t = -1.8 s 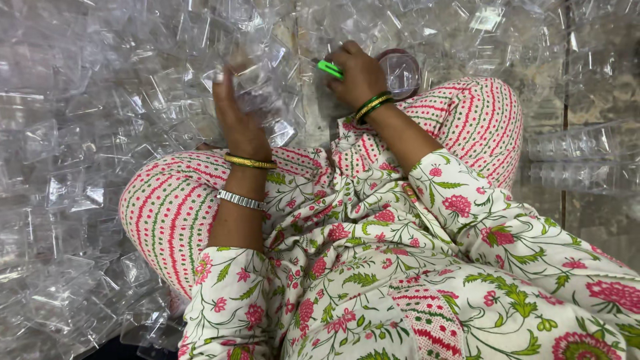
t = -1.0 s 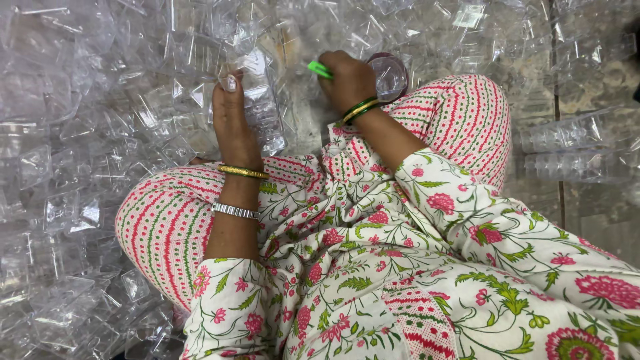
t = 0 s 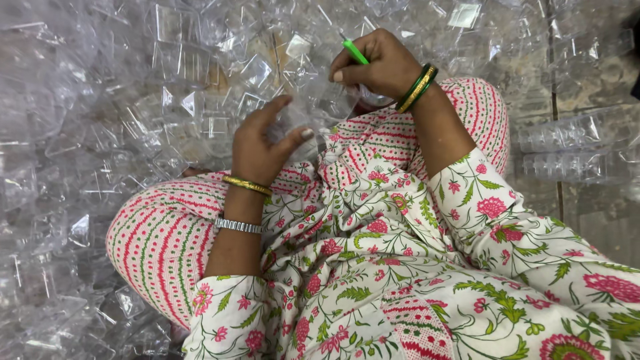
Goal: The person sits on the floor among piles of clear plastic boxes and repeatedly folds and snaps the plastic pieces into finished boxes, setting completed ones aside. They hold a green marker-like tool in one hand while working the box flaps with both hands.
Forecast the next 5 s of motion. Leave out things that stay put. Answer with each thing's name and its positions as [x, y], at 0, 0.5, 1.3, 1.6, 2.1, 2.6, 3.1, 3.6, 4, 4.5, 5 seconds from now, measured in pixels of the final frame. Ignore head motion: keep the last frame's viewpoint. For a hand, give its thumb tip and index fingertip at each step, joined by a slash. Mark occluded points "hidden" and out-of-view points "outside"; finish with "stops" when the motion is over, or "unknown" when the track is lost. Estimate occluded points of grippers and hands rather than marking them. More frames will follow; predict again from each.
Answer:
green utility knife: [356, 54] [346, 47] [326, 97] [382, 61] [373, 70] [375, 68] [357, 83] [361, 77] [349, 80] [340, 85] [337, 88]
stack of clear plastic boxes: [305, 115] [296, 103] [287, 97] [297, 88] [312, 92] [314, 95] [302, 91] [309, 85] [301, 92] [296, 95] [297, 97]
left hand: [309, 132]/[286, 97] [310, 128]/[275, 86] [308, 112]/[262, 75] [295, 109]/[266, 85] [306, 126]/[283, 100] [314, 132]/[285, 92] [315, 122]/[251, 70] [313, 122]/[270, 75] [300, 110]/[274, 77] [301, 111]/[273, 81] [301, 111]/[273, 83]
right hand: [340, 79]/[336, 75] [321, 43]/[319, 56] [310, 119]/[308, 81] [377, 9]/[346, 15] [366, 34]/[340, 35] [352, 46]/[343, 42] [329, 114]/[316, 39] [332, 102]/[323, 40] [317, 97]/[312, 46] [315, 103]/[306, 47] [326, 102]/[307, 46]

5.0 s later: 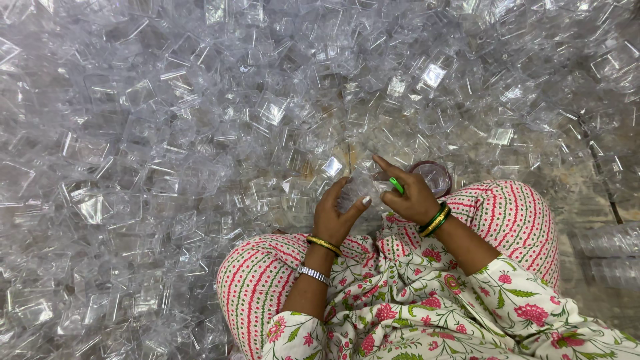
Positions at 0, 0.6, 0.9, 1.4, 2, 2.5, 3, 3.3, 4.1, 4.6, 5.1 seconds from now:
green utility knife: [397, 186] [396, 185] [398, 187] [396, 185] [380, 200] stops
left hand: [367, 201]/[347, 178] [367, 201]/[347, 177] [367, 202]/[347, 177] [354, 192]/[341, 169] [340, 190]/[340, 173] [357, 200]/[343, 177] [353, 200]/[341, 186] [356, 201]/[342, 185] [356, 201]/[343, 184] [356, 202]/[343, 194] [355, 200]/[342, 191]
right hand: [387, 195]/[376, 155] [377, 193]/[376, 155] [383, 194]/[374, 153] [369, 197]/[383, 146] [356, 222]/[365, 171] [361, 221]/[363, 176] [360, 221]/[362, 175] [361, 221]/[363, 175] [363, 222]/[362, 179] [363, 223]/[360, 181] [362, 222]/[359, 184]

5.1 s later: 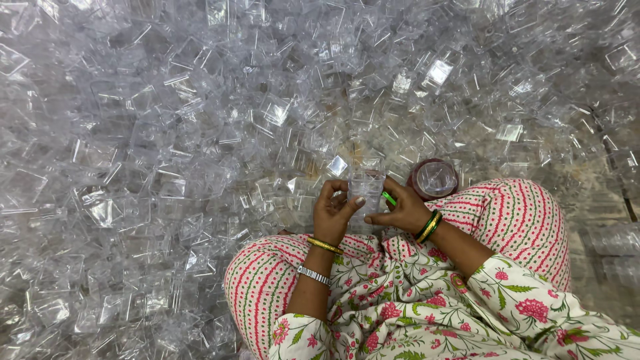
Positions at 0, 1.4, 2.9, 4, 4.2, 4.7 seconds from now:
green utility knife: [390, 199] [402, 186] [398, 188] [623, 261] outside outside
stack of clear plastic boxes: [367, 190] [359, 182] [356, 179] [592, 252] outside outside
left hand: [360, 199]/[348, 189] [358, 199]/[349, 175] [356, 199]/[347, 176] [311, 182]/[320, 193] [310, 182]/[315, 187] [308, 186]/[309, 188]
right hand: [368, 220]/[365, 182] [379, 195]/[373, 182] [375, 202]/[368, 181] [557, 255]/[591, 233] [620, 301]/outside [596, 303]/outside

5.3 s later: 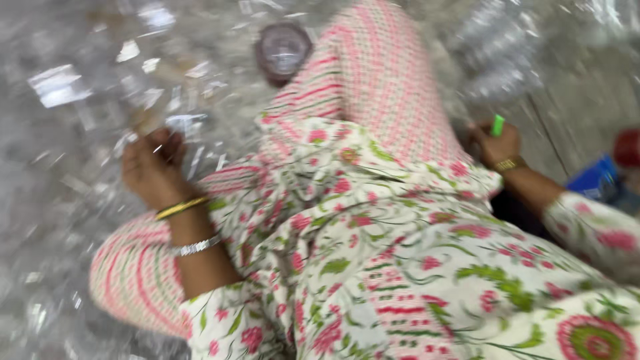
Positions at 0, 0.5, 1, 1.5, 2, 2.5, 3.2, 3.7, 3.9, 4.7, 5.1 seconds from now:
green utility knife: [497, 126] [284, 40] [224, 90] [257, 80] [264, 96] [252, 60] [251, 83] [258, 83] stops
stack of clear plastic boxes: hidden hidden [220, 64] [234, 106] [236, 104] [228, 105] [243, 117] [237, 117] [228, 118] stops
left hand: [135, 135]/[147, 134] [140, 122]/[122, 117] [179, 115]/[168, 107] [210, 106]/[219, 108] [230, 125]/[222, 103] [220, 127]/[213, 115] [216, 116]/[219, 125] [219, 119]/[215, 123] [200, 114]/[197, 120] [228, 120]/[208, 107] [226, 120]/[205, 106]
right hand: [463, 121]/[464, 130] [266, 36]/[251, 30] [227, 99]/[205, 77] [246, 88]/[237, 80] [237, 88]/[235, 96] [225, 60]/[214, 67] [236, 108]/[234, 99] [229, 94]/[229, 94] [234, 91]/[233, 91] [230, 90]/[235, 94] [234, 97]/[229, 95]

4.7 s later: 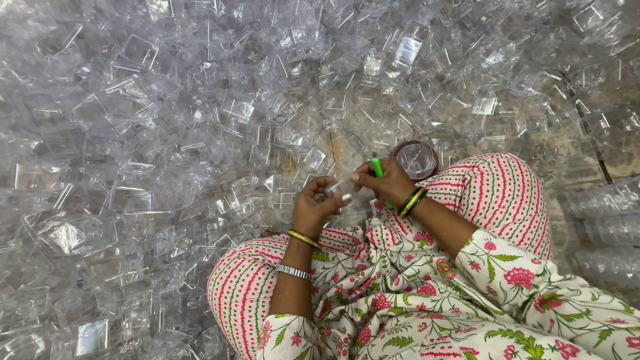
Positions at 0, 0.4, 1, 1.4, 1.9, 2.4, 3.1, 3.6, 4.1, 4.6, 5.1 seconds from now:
green utility knife: [381, 178] [381, 178] [353, 175] [349, 179] [379, 160] [369, 172] [384, 170] [368, 171] [357, 180] [373, 134] [360, 148]
stack of clear plastic boxes: [343, 192] [342, 194] [322, 199] [328, 199] [309, 190] [313, 188] [344, 193] [337, 205] [337, 210] [316, 178] [315, 181]
left hand: [346, 198]/[333, 181] [344, 197]/[333, 180] [295, 174]/[326, 181] [300, 176]/[327, 185] [280, 181]/[305, 180] [300, 177]/[301, 165] [350, 209]/[346, 177] [317, 188]/[343, 189] [321, 187]/[341, 198] [305, 176]/[305, 181] [301, 170]/[305, 175]
right hand: [357, 177]/[358, 180] [358, 183]/[353, 179] [358, 173]/[354, 176] [353, 181]/[354, 181] [361, 165]/[367, 164] [370, 181]/[364, 162] [360, 170]/[359, 172] [369, 167]/[356, 173] [363, 178]/[359, 183] [346, 137]/[356, 124] [349, 148]/[340, 125]

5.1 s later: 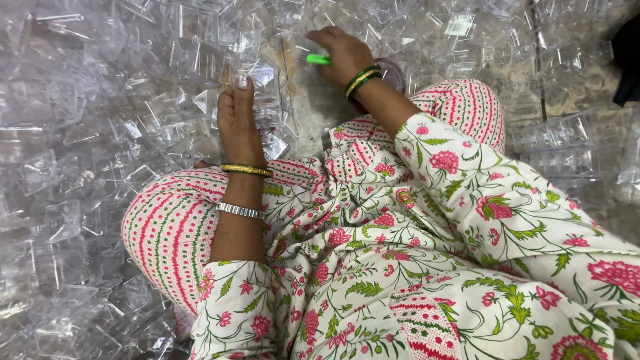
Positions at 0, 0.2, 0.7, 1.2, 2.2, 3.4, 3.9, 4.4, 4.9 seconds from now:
green utility knife: [318, 59] [321, 74] [327, 53] [363, 77] [358, 98] [340, 65] [295, 108] [307, 113] [334, 80]
stack of clear plastic boxes: [262, 98] [260, 99] [252, 103] [254, 108] [252, 112] [164, 125] [197, 124] [228, 119] [245, 124]
small clear plastic box: hidden [308, 54] [320, 45] [316, 61] [309, 119] hidden hidden hidden hidden
small clear plastic box: hidden hidden hidden hidden hidden hidden hidden [298, 100] [304, 67]
left hand: [244, 81]/[248, 89] [241, 78]/[249, 91] [218, 84]/[239, 83] [206, 93]/[236, 87] [200, 96]/[250, 89] [119, 134]/[151, 106] [135, 122]/[164, 102] [188, 95]/[206, 87] [219, 95]/[228, 99]
right hand: [305, 57]/[293, 24] [308, 79]/[293, 39] [308, 56]/[317, 16] [334, 64]/[331, 57] [334, 95]/[330, 101] [334, 74]/[335, 64] [296, 111]/[283, 101] [310, 119]/[300, 105] [319, 88]/[322, 81]

